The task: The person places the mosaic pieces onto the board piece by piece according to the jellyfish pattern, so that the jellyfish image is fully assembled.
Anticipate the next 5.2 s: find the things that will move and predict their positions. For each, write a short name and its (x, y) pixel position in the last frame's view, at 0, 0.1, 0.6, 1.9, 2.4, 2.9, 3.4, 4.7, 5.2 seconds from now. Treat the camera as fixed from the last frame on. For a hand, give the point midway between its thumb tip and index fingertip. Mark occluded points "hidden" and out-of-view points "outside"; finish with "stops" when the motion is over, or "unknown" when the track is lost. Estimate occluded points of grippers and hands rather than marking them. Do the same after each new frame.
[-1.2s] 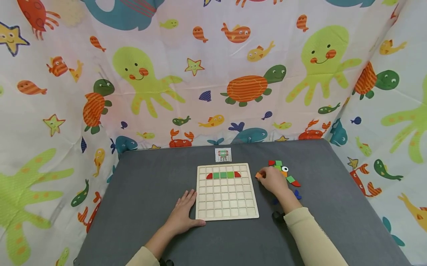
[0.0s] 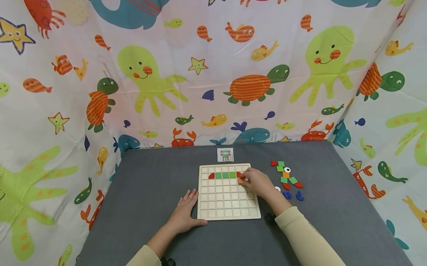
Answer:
red quarter-circle piece: (267, 182) (267, 182) (267, 182) (267, 182) (266, 182) (265, 181) (264, 181) (240, 186) (241, 187)
right hand: (241, 180) (241, 181) (240, 182) (268, 178) (267, 182) (265, 182) (263, 182) (240, 188) (245, 184)

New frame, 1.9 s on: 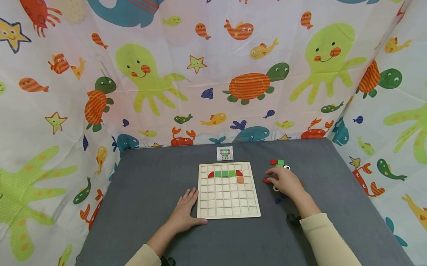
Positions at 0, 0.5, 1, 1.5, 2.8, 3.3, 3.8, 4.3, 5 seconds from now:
red quarter-circle piece: (266, 180) (266, 180) (265, 180) (264, 179) (240, 185) stops
right hand: (267, 176) (266, 181) (264, 181) (263, 181) (240, 187) (245, 182) (260, 178) (279, 176) (293, 179)

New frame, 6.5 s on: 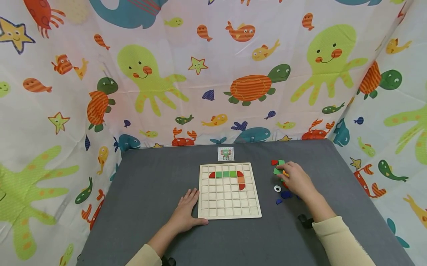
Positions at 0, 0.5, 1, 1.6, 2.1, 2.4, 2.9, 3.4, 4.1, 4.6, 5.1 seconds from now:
green square piece: (278, 171) (262, 172) (249, 175) (239, 181) (234, 184) stops
right hand: (278, 172) (263, 173) (250, 176) (240, 181) (235, 185) (234, 187) (235, 188) (243, 181) (273, 176) (281, 179) (281, 179)

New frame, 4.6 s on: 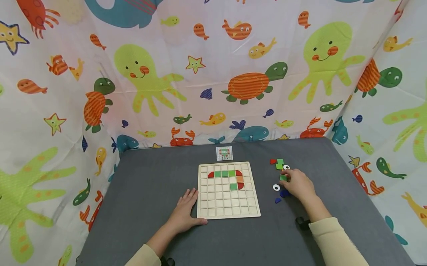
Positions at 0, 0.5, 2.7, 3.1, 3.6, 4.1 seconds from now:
green square piece: (283, 177) (282, 178) (234, 180) (227, 185) stops
right hand: (280, 178) (280, 178) (234, 181) (226, 186) (225, 188) (227, 184)

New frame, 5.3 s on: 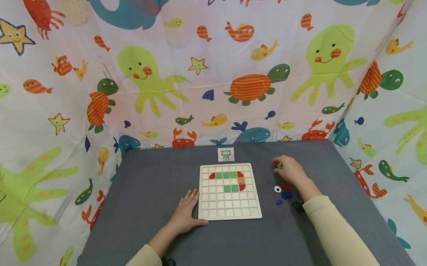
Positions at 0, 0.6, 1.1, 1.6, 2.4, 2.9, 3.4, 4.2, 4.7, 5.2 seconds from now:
lime green square piece: (280, 166) (281, 167) (281, 167) (278, 166) (254, 168) (240, 172) (226, 182) (220, 188) stops
right hand: (273, 166) (280, 168) (281, 168) (278, 165) (254, 168) (239, 174) (226, 183) (221, 190) (219, 190) (223, 188)

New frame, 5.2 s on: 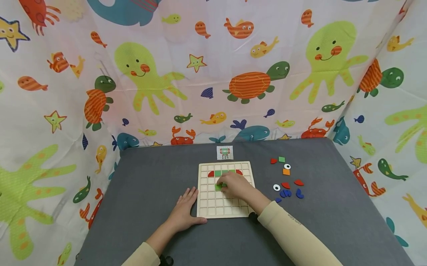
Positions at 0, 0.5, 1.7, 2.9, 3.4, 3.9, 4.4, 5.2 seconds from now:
red quarter-circle piece: (274, 160) (274, 160) (273, 162) (271, 165) (269, 165) (256, 165) (238, 170) (216, 181)
right hand: (221, 187) (237, 173) (271, 163) (272, 166) (270, 165) (256, 166) (240, 171) (219, 182)

